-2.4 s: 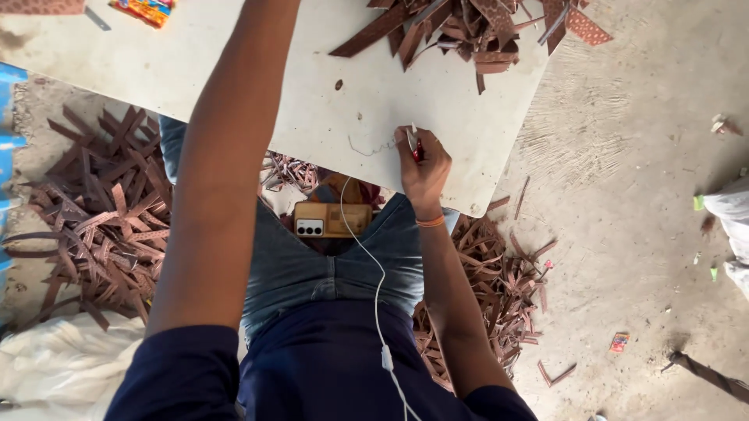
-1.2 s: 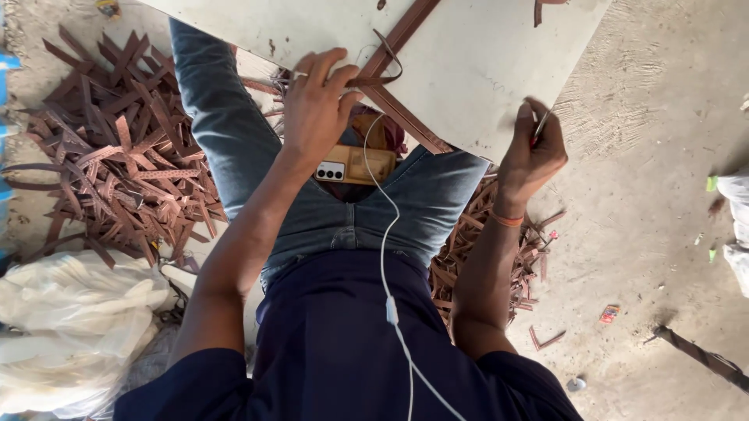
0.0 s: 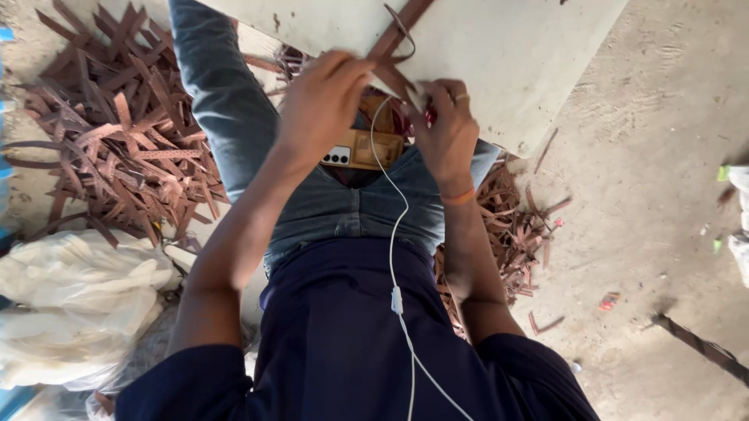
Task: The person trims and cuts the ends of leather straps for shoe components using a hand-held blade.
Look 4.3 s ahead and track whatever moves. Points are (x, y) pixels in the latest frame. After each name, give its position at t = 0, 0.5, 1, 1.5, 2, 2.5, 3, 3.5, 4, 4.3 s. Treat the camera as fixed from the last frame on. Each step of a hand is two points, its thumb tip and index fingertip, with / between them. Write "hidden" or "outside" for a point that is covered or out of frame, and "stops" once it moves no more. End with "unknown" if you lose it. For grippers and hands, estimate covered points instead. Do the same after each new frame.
red-handled thread snips: (424, 110) (431, 49) (441, 78) (407, 86) (398, 78) (395, 74) (395, 72) (398, 70) (393, 68) (392, 65)
V-shaped brown leather strap: (386, 61) (387, 44) (386, 55) (381, 55) (378, 56) (379, 55) (379, 56) (376, 54) stops
thin brown leather strip: (405, 33) (393, 42) (364, 64) (361, 74) (364, 75) (352, 62) (364, 70) (349, 61) (350, 66) (365, 93)
left hand: (358, 77)/(357, 61) (385, 68)/(381, 52) (375, 52)/(375, 51) (375, 50)/(373, 53) (379, 54)/(368, 57) (369, 47)/(366, 54) (376, 52)/(369, 55) (366, 46)/(365, 50) (366, 50)/(364, 52) (370, 70)/(369, 68)
right hand: (405, 106)/(425, 86) (409, 41)/(422, 49) (413, 69)/(417, 64) (386, 79)/(413, 88) (387, 76)/(412, 88) (387, 73)/(408, 90) (385, 72)/(409, 88) (391, 68)/(410, 85) (388, 71)/(409, 78) (380, 64)/(408, 80)

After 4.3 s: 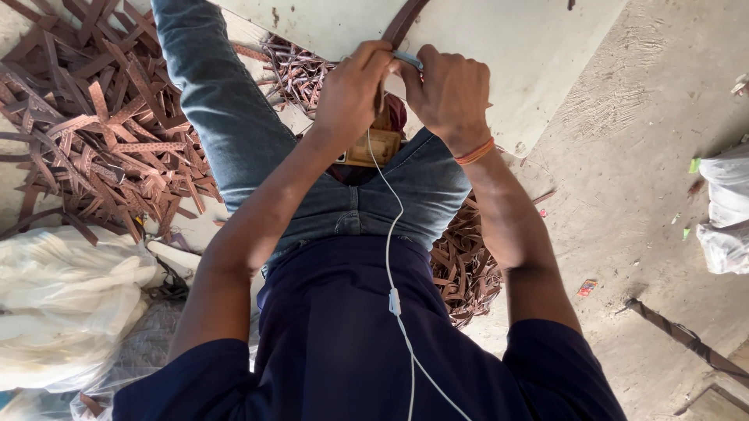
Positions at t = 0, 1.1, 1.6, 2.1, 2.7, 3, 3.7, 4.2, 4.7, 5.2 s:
red-handled thread snips: (411, 61) (406, 68) (406, 66) (407, 60) (405, 67) (399, 63) (401, 54) (396, 54) (406, 89) (279, 175)
V-shaped brown leather strap: (393, 46) (394, 53) (391, 48) (391, 51) (392, 46) (391, 49) (390, 44) (388, 43) (400, 62) (210, 113)
thin brown leather strip: (382, 89) (365, 67) (357, 60) (348, 53) (365, 61) (366, 50) (356, 43) (356, 42) (351, 66) hidden
left hand: (388, 66)/(387, 63) (380, 42)/(371, 50) (371, 36)/(371, 47) (366, 41)/(372, 48) (374, 35)/(364, 43) (371, 32)/(365, 43) (348, 30)/(358, 44) (349, 31)/(356, 44) (327, 52)/(346, 62) (306, 110)/(314, 86)
right hand: (398, 59)/(426, 76) (397, 68)/(422, 81) (398, 66)/(422, 81) (400, 60)/(420, 78) (392, 67)/(419, 81) (390, 63)/(415, 79) (390, 55)/(413, 71) (381, 55)/(404, 64) (388, 89)/(410, 72) (278, 177)/(250, 117)

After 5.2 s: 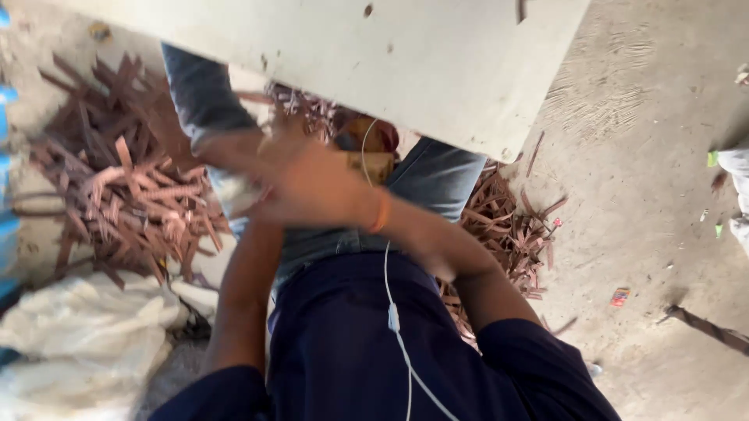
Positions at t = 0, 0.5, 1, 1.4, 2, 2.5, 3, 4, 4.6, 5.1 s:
red-handled thread snips: (260, 195) (353, 152) (463, 102) (407, 109) (410, 73) (407, 88) (391, 86) stops
V-shaped brown leather strap: (193, 146) (113, 172) stops
V-shaped brown leather strap: hidden hidden (411, 92) (346, 66) (356, 55) (367, 63) (366, 69) stops
thin brown leather strip: hidden hidden (402, 103) (353, 60) (371, 63) (341, 58) (339, 74) (331, 68) (332, 81) (346, 98)
left hand: (292, 136)/(298, 113) (308, 125)/(311, 119) (377, 115)/(356, 76) (358, 93)/(360, 96) (360, 70)/(349, 52) (367, 59)/(359, 64) (361, 72)/(358, 70) (358, 68)/(357, 73) (359, 77)/(359, 75) (365, 94)/(364, 85)
right hand: (259, 197)/(226, 145) outside (460, 75)/(440, 72) (392, 99)/(394, 86) (401, 69)/(398, 76) (395, 81)/(396, 89) (380, 83)/(403, 90) stops

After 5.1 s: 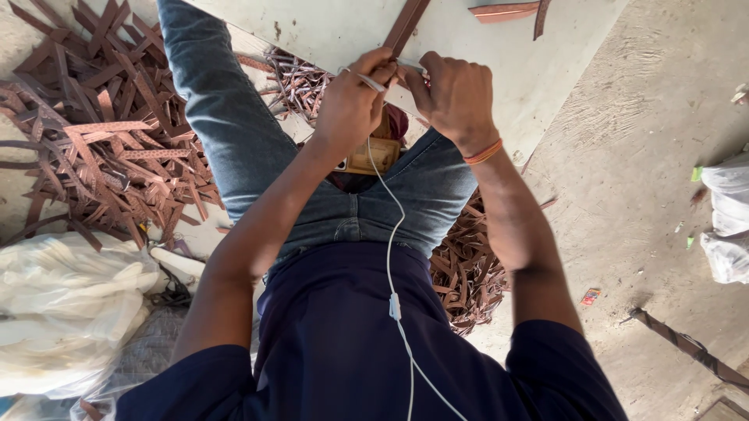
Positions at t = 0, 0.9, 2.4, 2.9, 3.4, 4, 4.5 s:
red-handled thread snips: (418, 70) (405, 67) (421, 73) (406, 73) (406, 71) (399, 56) (395, 59)
V-shaped brown leather strap: (394, 54) (389, 54) (392, 48) (393, 46) (387, 48) stops
thin brown leather strip: (367, 80) (353, 61) (359, 30) (356, 40) (348, 29) (334, 32) (340, 32)
left hand: (388, 78)/(388, 68) (375, 58)/(377, 59) (386, 45)/(376, 48) (381, 43)/(376, 44) (375, 37)/(367, 49) (365, 41)/(365, 50) (366, 35)/(365, 47)
right hand: (407, 66)/(429, 78) (397, 70)/(424, 80) (402, 74)/(425, 87) (395, 73)/(420, 84) (392, 69)/(418, 88) (391, 54)/(413, 77) (383, 61)/(410, 76)

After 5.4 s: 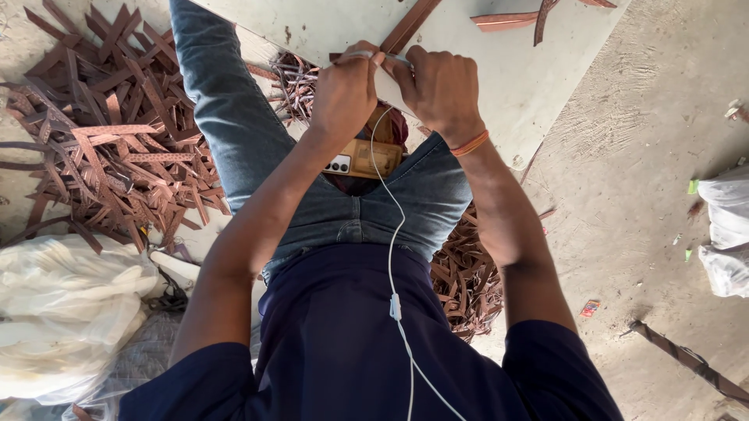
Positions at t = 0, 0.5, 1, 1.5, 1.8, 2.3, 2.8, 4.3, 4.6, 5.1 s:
red-handled thread snips: (403, 62) (396, 62) (398, 62) (407, 60) (421, 90) (398, 71) hidden (436, 61) (443, 76) (438, 86)
V-shaped brown leather strap: (390, 53) (389, 52) (388, 52) (389, 50) (384, 67) (178, 179) hidden hidden hidden hidden
V-shaped brown leather strap: hidden hidden hidden hidden hidden hidden hidden (403, 35) (397, 49) (396, 52)
thin brown leather strip: (356, 55) (338, 29) (337, 25) (289, 44) (285, 89) hidden hidden hidden hidden hidden
left hand: (375, 51)/(370, 60) (361, 35)/(365, 50) (358, 36)/(363, 48) (289, 42)/(306, 47) (293, 89)/(307, 104) (327, 103)/(331, 104) (328, 111)/(329, 112) (392, 61)/(389, 59) (388, 48)/(386, 50) (390, 62)/(383, 57)
right hand: (387, 60)/(417, 79) (384, 64)/(410, 74) (385, 62)/(412, 77) (388, 66)/(412, 71) (394, 96)/(420, 79) (355, 83)/(375, 36) outside (396, 68)/(401, 59) (424, 67)/(430, 76) (413, 81)/(421, 77)

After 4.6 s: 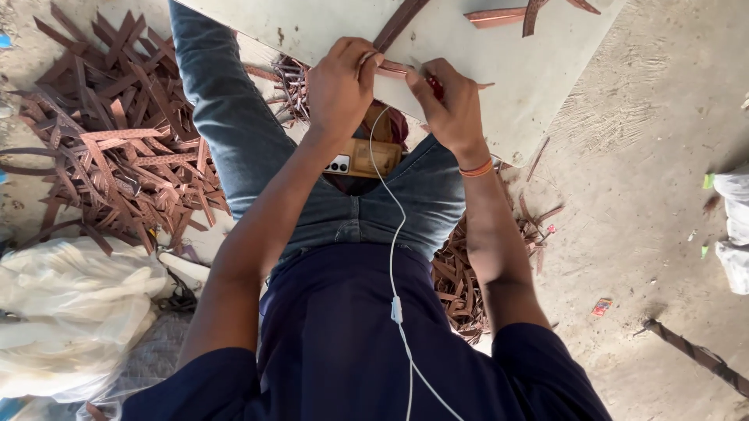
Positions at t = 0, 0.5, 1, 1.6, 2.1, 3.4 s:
red-handled thread snips: (432, 82) (426, 92) (408, 75) (406, 78) (405, 76) (402, 72)
left hand: (376, 55)/(374, 56) (380, 68)/(373, 63) (382, 59)/(376, 60) (372, 57)/(377, 55) (374, 59)/(375, 59) (382, 72)/(377, 68)
right hand: (412, 73)/(419, 82) (402, 88)/(410, 84) (401, 77)/(423, 90) (397, 74)/(413, 86) (397, 73)/(416, 79) (393, 69)/(412, 85)

